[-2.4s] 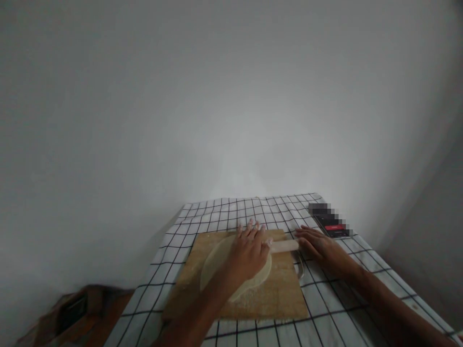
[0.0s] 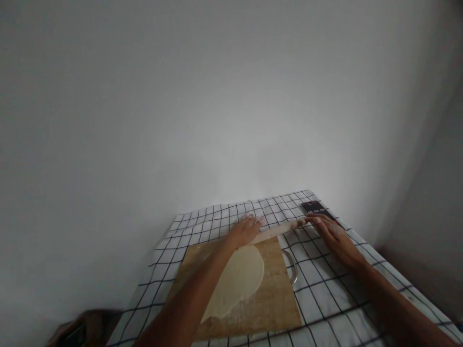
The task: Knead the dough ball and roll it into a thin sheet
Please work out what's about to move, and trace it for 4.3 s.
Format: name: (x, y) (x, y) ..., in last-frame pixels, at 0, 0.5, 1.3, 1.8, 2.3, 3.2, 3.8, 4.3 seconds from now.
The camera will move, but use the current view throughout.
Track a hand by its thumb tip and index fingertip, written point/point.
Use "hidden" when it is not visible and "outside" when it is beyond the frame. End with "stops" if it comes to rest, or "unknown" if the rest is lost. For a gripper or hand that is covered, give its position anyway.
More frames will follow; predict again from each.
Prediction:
wooden rolling pin: (276, 231) (291, 259) (303, 219) (299, 217) stops
flat sheet of pale dough: (231, 278) (231, 278) (232, 274) (228, 274) (228, 276) (234, 275) (229, 263) (229, 261)
left hand: (257, 228)/(263, 222) (286, 269)/(288, 252) (232, 252)/(235, 242) (233, 241)/(229, 246) (232, 246)/(230, 249) (248, 237)/(239, 239) (233, 217)/(223, 220) (231, 213)/(222, 213)
right hand: (316, 220)/(304, 219) (308, 232)/(304, 240) (323, 220)/(326, 241) (322, 218)/(326, 241) stops

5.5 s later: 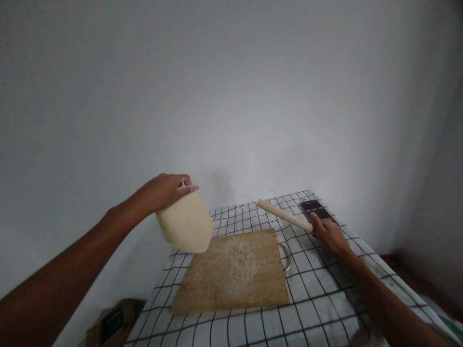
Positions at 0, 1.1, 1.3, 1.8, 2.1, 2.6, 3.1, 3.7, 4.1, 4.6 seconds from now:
wooden rolling pin: (291, 218) (293, 216) (292, 217) (297, 216) (295, 217) (259, 250) (236, 257) (227, 276) (229, 279) (221, 299)
flat sheet of pale dough: (185, 222) (236, 264) (238, 264) (230, 259) (239, 263) stops
left hand: (197, 188)/(189, 191) (247, 220)/(248, 223) (240, 260)/(243, 242) (263, 324)/(271, 280) (229, 256)/(231, 238) (183, 227)/(198, 223) (224, 225)/(231, 223) (212, 269)/(220, 250) (214, 267)/(222, 247) (198, 292)/(210, 268)
right hand: (312, 214)/(315, 237) (314, 213)/(317, 237) (313, 214)/(317, 237) (313, 217)/(318, 235) (313, 218)/(317, 234) (275, 245)/(289, 263) (250, 255)/(251, 250) (243, 286)/(249, 280) (244, 277)/(252, 279) (238, 318)/(250, 313)

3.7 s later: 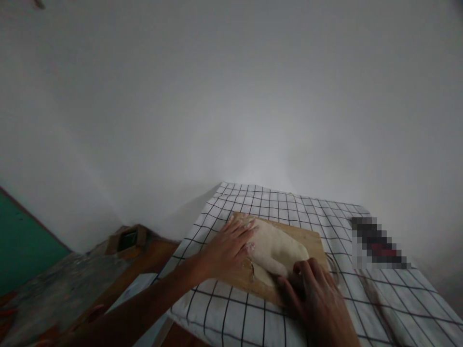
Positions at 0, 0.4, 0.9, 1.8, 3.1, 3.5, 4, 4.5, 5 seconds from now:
wooden rolling pin: (266, 261) (269, 265) (263, 284) (292, 302) (309, 295) (305, 296) (305, 261) (312, 289) (299, 249)
left hand: (251, 247)/(261, 231) (253, 245)/(264, 229) (237, 266)/(253, 246) (265, 267)/(278, 246) (293, 255)/(303, 241) (286, 276)/(299, 253) (291, 251)/(292, 233) (295, 291)/(301, 260) (289, 241)/(285, 226)
right hand: (285, 281)/(290, 276) (289, 273)/(296, 277) (286, 317)/(293, 314) (322, 341)/(329, 333) (346, 318)/(348, 333) (343, 323)/(349, 337) (343, 250)/(344, 267) (355, 295)/(360, 315) (321, 226)/(320, 232)

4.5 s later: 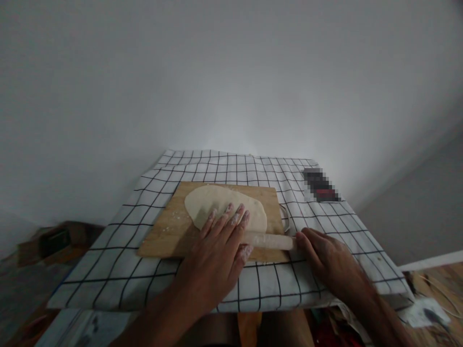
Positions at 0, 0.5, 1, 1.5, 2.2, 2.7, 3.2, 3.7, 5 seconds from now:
wooden rolling pin: (263, 241) (254, 208) (261, 231) (254, 204) (262, 220) (252, 198) (252, 198) (261, 232) (262, 207)
left hand: (247, 248)/(252, 218) (243, 203)/(239, 189) (248, 237)/(253, 210) (244, 202)/(243, 190) (252, 228)/(252, 204) (242, 194)/(240, 183) (241, 193)/(238, 183) (243, 239)/(251, 217) (260, 219)/(257, 198)
right hand: (299, 236)/(302, 249) (275, 183)/(275, 189) (292, 230)/(290, 236) (272, 179)/(274, 183) (291, 214)/(291, 223) (270, 170)/(271, 180) (274, 186)/(270, 182) (291, 213)/(289, 226) (282, 191)/(279, 196)

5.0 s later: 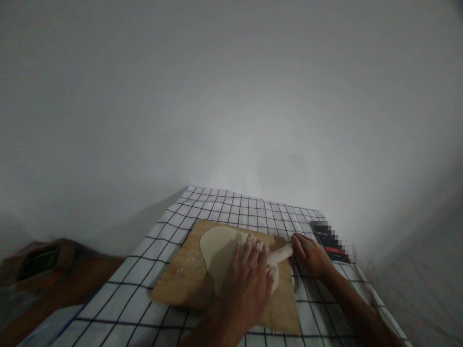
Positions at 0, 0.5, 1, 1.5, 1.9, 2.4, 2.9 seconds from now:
wooden rolling pin: (274, 257) (274, 258) (248, 235) (262, 242) (283, 266) (257, 239) (255, 234)
left hand: (273, 272)/(271, 248) (275, 279)/(273, 250) (243, 235)/(245, 226) (266, 261)/(264, 239) (276, 298)/(286, 267) (247, 233)/(254, 223) (246, 225)/(250, 221)
right hand: (294, 243)/(289, 247) (288, 229)/(284, 237) (253, 200)/(254, 203) (274, 227)/(269, 228) (290, 268)/(295, 265) (273, 237)/(268, 238) (276, 225)/(269, 228)

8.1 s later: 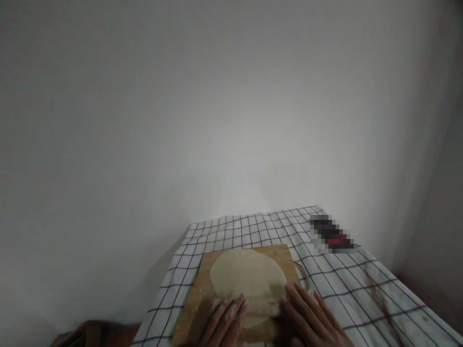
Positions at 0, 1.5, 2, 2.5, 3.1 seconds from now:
wooden rolling pin: (259, 307) (248, 312) (249, 299) (253, 324) (258, 310)
left hand: (237, 333)/(248, 308) (226, 335)/(234, 305) (234, 281)/(243, 260) (232, 327)/(240, 291) (237, 307)/(244, 278)

